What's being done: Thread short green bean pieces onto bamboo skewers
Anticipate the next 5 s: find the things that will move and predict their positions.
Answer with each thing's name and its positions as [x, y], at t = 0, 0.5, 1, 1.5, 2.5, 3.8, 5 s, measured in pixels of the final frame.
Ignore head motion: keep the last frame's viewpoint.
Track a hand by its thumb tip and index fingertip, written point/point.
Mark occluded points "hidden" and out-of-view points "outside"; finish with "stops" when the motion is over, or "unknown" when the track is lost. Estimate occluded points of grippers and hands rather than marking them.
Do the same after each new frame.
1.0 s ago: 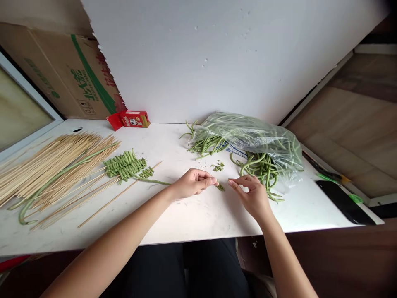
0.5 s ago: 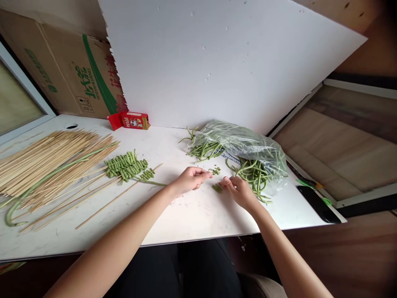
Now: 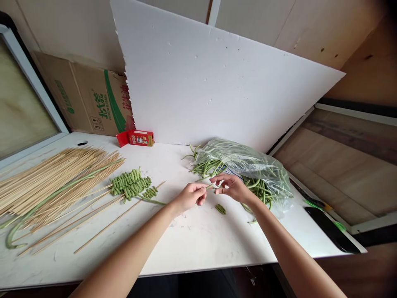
long green bean: [208, 187] [206, 185] [210, 186] [209, 191] [163, 196] [206, 191] [209, 198]
left hand: [211, 188]/[211, 192] [209, 185]/[206, 186] [210, 187]/[207, 191] [212, 193]/[208, 198] [209, 187]/[206, 191] [210, 196]/[207, 185] [214, 202]/[212, 203]
right hand: [214, 189]/[211, 182] [212, 183]/[211, 183] [211, 188]/[211, 187] [210, 191]/[211, 193] [217, 197]/[219, 199] [208, 197]/[207, 189] [211, 199]/[213, 201]

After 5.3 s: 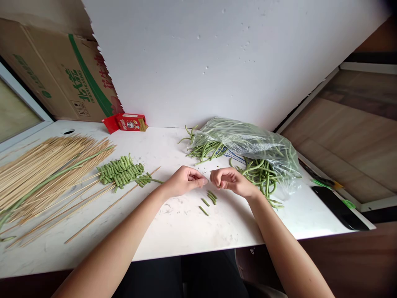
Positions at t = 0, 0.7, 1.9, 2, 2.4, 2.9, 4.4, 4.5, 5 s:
long green bean: [159, 181] [158, 181] [200, 169] [200, 170] [201, 171] [204, 173] [209, 183] [210, 185] [158, 180]
short green bean piece: [203, 211] [203, 211] [203, 202] [203, 202] [206, 194] stops
left hand: [210, 182]/[208, 183] [209, 175]/[205, 176] [200, 173]/[201, 171] [200, 173]/[202, 171] [201, 173]/[202, 172] [205, 175]/[204, 173] [211, 186]/[209, 188] [211, 188]/[209, 190] [210, 181]/[207, 182]
right hand: [217, 184]/[218, 185] [210, 182]/[213, 185] [208, 204]/[216, 198] [206, 206]/[215, 199] [213, 196]/[216, 194] [209, 181]/[210, 180] [211, 183]/[211, 184] [212, 185]/[212, 186] [213, 179]/[211, 178]

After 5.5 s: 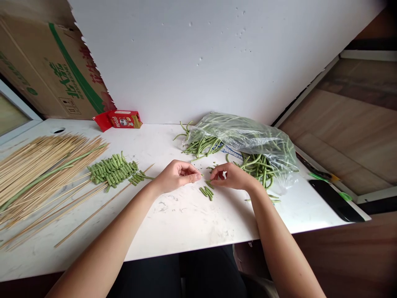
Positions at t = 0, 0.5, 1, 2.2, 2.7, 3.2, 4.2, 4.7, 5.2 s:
long green bean: [150, 178] [200, 175] [202, 175] [154, 178] [157, 180] [147, 179] [201, 174] stops
left hand: [204, 181]/[200, 178] [200, 179]/[201, 177] [204, 179]/[200, 169] [209, 181]/[203, 188] [214, 191]/[209, 194] [207, 178]/[203, 185] [204, 179]/[203, 172] [206, 181]/[201, 177] [204, 180]/[202, 178]
right hand: [212, 182]/[211, 181] [210, 173]/[213, 181] [203, 179]/[203, 174] [201, 178]/[204, 181] [207, 187]/[211, 189] [209, 178]/[209, 178] [202, 178]/[201, 173] [203, 176]/[203, 174] [201, 176]/[203, 176]

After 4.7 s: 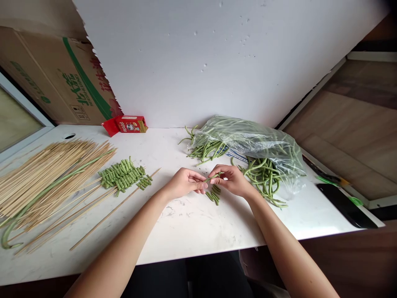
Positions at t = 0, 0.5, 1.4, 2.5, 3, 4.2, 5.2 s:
left hand: [212, 186]/[207, 182] [210, 185]/[208, 183] [211, 187]/[208, 187] [206, 181]/[204, 183] [203, 182]/[204, 178] [211, 189]/[208, 190] [204, 187]/[205, 184]
right hand: [209, 182]/[209, 179] [208, 181]/[209, 181] [209, 180]/[210, 185] [217, 174]/[223, 187] [215, 171]/[215, 181] [207, 184]/[208, 187] [214, 175]/[214, 184]

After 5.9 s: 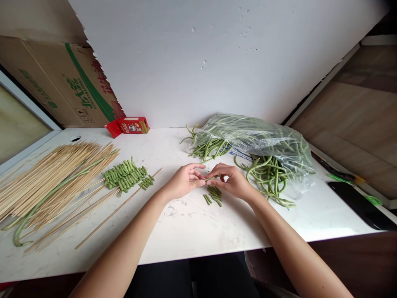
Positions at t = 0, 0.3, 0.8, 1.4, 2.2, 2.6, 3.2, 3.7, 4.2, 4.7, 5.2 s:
long green bean: [207, 179] [208, 173] [210, 180] [205, 174] [195, 185] [196, 189] [208, 179] [209, 187] [211, 200] [208, 185] [201, 177]
left hand: [209, 183]/[206, 168] [209, 180]/[206, 179] [212, 183]/[210, 186] [209, 174]/[207, 179] [206, 171]/[207, 169] [210, 176]/[211, 174] [213, 183]/[209, 185] [214, 190]/[209, 192] [215, 204]/[211, 205] [213, 188]/[210, 190] [208, 179]/[206, 178]
right hand: [208, 182]/[206, 179] [211, 176]/[211, 173] [210, 178]/[211, 181] [219, 177]/[218, 176] [211, 179]/[210, 171] [208, 181]/[206, 179] [209, 182]/[209, 178] [209, 187]/[210, 187] [214, 202]/[212, 199] [217, 189]/[215, 186] [216, 180]/[223, 182]

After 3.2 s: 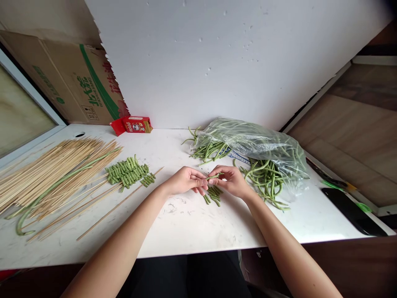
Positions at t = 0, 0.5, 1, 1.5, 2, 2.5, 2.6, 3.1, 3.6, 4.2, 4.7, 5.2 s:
long green bean: [208, 178] [209, 186] [210, 198] [208, 184] [201, 176] [206, 179] [207, 178] [209, 173] [208, 175] [206, 172] [210, 177] [211, 183]
short green bean piece: hidden hidden hidden hidden [217, 184] [214, 179] [214, 178] [215, 174] [214, 176] [211, 185] [211, 185] hidden
left hand: [213, 182]/[209, 184] [214, 189]/[209, 191] [213, 202]/[210, 204] [212, 187]/[209, 189] [208, 178]/[205, 178] [207, 180]/[208, 170] [207, 180]/[208, 170] [208, 175]/[205, 172] [209, 178]/[208, 176] [212, 175]/[209, 176] [211, 178]/[212, 182] [214, 186]/[213, 192]
right hand: [209, 181]/[209, 178] [208, 186]/[209, 186] [213, 200]/[211, 198] [216, 188]/[214, 186] [216, 180]/[222, 183] [208, 184]/[208, 176] [209, 181]/[208, 177] [211, 176]/[212, 173] [209, 179]/[210, 177] [211, 175]/[209, 171] [210, 175]/[210, 177] [209, 182]/[212, 184]

